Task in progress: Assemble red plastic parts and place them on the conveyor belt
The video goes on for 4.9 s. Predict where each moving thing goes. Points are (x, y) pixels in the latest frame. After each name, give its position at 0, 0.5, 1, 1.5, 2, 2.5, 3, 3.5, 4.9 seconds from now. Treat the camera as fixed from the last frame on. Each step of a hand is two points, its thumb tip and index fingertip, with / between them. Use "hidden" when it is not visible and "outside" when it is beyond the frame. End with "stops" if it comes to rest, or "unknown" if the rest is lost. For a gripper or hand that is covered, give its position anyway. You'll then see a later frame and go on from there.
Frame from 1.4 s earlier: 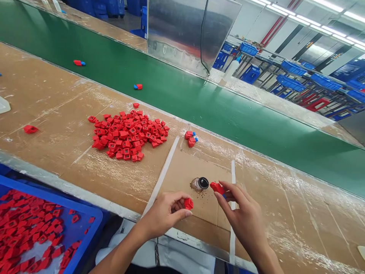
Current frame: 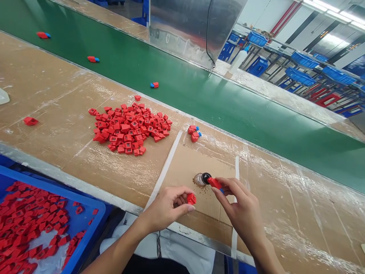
red hollow plastic block: (191, 199) (191, 198) (191, 199) (191, 200) (192, 206) (190, 206) (192, 204) (195, 199) hidden
red plastic part with blue tip: (215, 183) (216, 183) (219, 184) (220, 190) (204, 206) (199, 207) (199, 205) (201, 202) hidden
left hand: (195, 207)/(197, 200) (195, 208)/(197, 199) (195, 207)/(196, 200) (194, 210)/(196, 202) (195, 215)/(200, 208) (191, 211)/(198, 214) (193, 208)/(197, 213) (198, 204)/(200, 203) (161, 139)/(158, 134)
right hand: (216, 188)/(215, 182) (215, 187)/(215, 181) (219, 188)/(218, 181) (221, 196)/(224, 183) (206, 212)/(204, 203) (203, 213)/(197, 212) (204, 210)/(198, 210) (208, 209)/(201, 204) unknown

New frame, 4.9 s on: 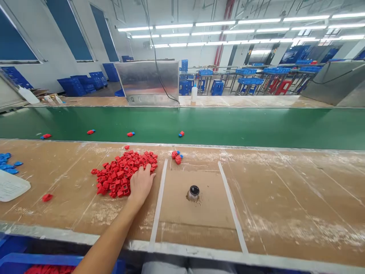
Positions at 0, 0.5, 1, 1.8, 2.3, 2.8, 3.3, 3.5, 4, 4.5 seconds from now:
red hollow plastic block: hidden (156, 189) (165, 198) (182, 207) (184, 212) (184, 213) (185, 213) (188, 217) (186, 218) (186, 221)
red plastic part with blue tip: (181, 134) (181, 134) (194, 138) (200, 189) (191, 190) (189, 191) (188, 191) (183, 199) (178, 211) (180, 216)
left hand: (153, 174)/(151, 171) (157, 189)/(158, 187) (167, 197)/(171, 199) (186, 212)/(186, 207) (188, 216)/(189, 213) (188, 218)/(189, 215) (189, 218)/(190, 215) (190, 224)/(193, 218) (190, 222)/(194, 217) (190, 225)/(196, 227)

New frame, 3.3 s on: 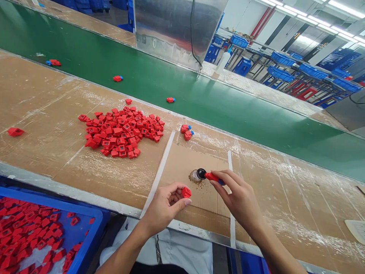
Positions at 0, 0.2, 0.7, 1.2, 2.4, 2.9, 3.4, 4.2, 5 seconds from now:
red hollow plastic block: (186, 193) (189, 198) (187, 198) (185, 200) hidden hidden hidden hidden hidden
red plastic part with blue tip: (213, 177) (211, 188) (197, 198) (191, 201) hidden hidden hidden hidden hidden
red hollow plastic block: hidden hidden hidden hidden hidden (168, 160) (153, 161) (172, 170) (189, 187)
red plastic part with blue tip: (171, 100) (171, 100) (171, 100) (171, 100) (171, 100) (171, 100) (207, 97) (297, 177) (238, 176)
left hand: (191, 199)/(191, 195) (191, 206)/(194, 199) (192, 204)/(196, 198) (190, 205)/(195, 208) (158, 137)/(159, 135) (170, 158)/(173, 159) (159, 161)/(156, 163) (180, 173)/(175, 165) (194, 192)/(194, 184)
right hand: (214, 181)/(211, 175) (213, 192)/(210, 184) (200, 202)/(196, 194) (198, 206)/(191, 205) unknown

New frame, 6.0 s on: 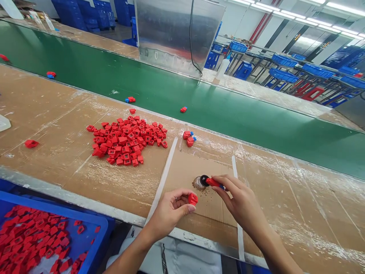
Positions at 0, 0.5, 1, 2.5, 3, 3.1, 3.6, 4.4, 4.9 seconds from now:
red plastic part with blue tip: (214, 183) (212, 195) (203, 206) hidden hidden hidden hidden hidden hidden
red hollow plastic block: hidden hidden hidden hidden hidden hidden (169, 177) (196, 195) (194, 199)
red plastic part with blue tip: (184, 110) (184, 110) (184, 110) (184, 110) (184, 110) (226, 95) (255, 107) (234, 184) (219, 180)
left hand: (197, 206)/(197, 199) (198, 208)/(200, 203) (199, 211)/(202, 206) (166, 142)/(164, 142) unknown
right hand: (215, 185)/(210, 180) (215, 199)/(211, 191) (207, 209)/(203, 200) unknown

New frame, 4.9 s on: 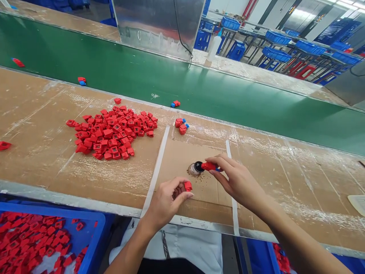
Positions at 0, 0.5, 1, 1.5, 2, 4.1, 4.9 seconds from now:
red plastic part with blue tip: (210, 166) (208, 166) (210, 163) (200, 184) (197, 189) hidden hidden
red hollow plastic block: hidden hidden hidden hidden hidden (149, 140) (167, 167)
red plastic part with blue tip: (176, 104) (176, 104) (176, 104) (176, 104) (176, 104) (176, 104) (236, 113)
left hand: (191, 192)/(191, 188) (188, 197)/(187, 193) (189, 198)/(189, 191) (189, 198)/(189, 192) (190, 198)/(191, 192) (154, 140)/(156, 140) (173, 168)/(171, 165)
right hand: (211, 169)/(205, 164) (208, 169)/(201, 166) (211, 166)/(206, 162) (200, 190)/(197, 184) (198, 195)/(194, 190) (270, 140)/(263, 139) (225, 136)/(223, 132)

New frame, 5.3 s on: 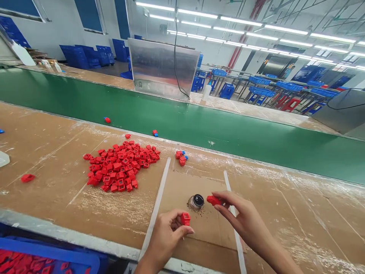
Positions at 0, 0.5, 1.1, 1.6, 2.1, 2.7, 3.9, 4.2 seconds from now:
red hollow plastic block: (185, 219) (184, 217) (185, 223) (186, 224) (188, 227) (188, 230) (185, 227) hidden
red plastic part with blue tip: (215, 201) (200, 201) (192, 203) (190, 204) (189, 222) (189, 228) (191, 231) hidden
left hand: (193, 227)/(189, 224) (190, 224)/(190, 216) (192, 230)/(188, 229) (192, 234)/(191, 228) (194, 237)/(193, 235) (192, 238)/(195, 239) (192, 239)/(193, 235) (167, 209)/(168, 195)
right hand: (216, 204)/(211, 196) (209, 204)/(204, 197) (207, 205)/(201, 203) (210, 204)/(204, 197) (202, 227)/(194, 218) (199, 232)/(191, 228) (193, 230)/(186, 232) unknown

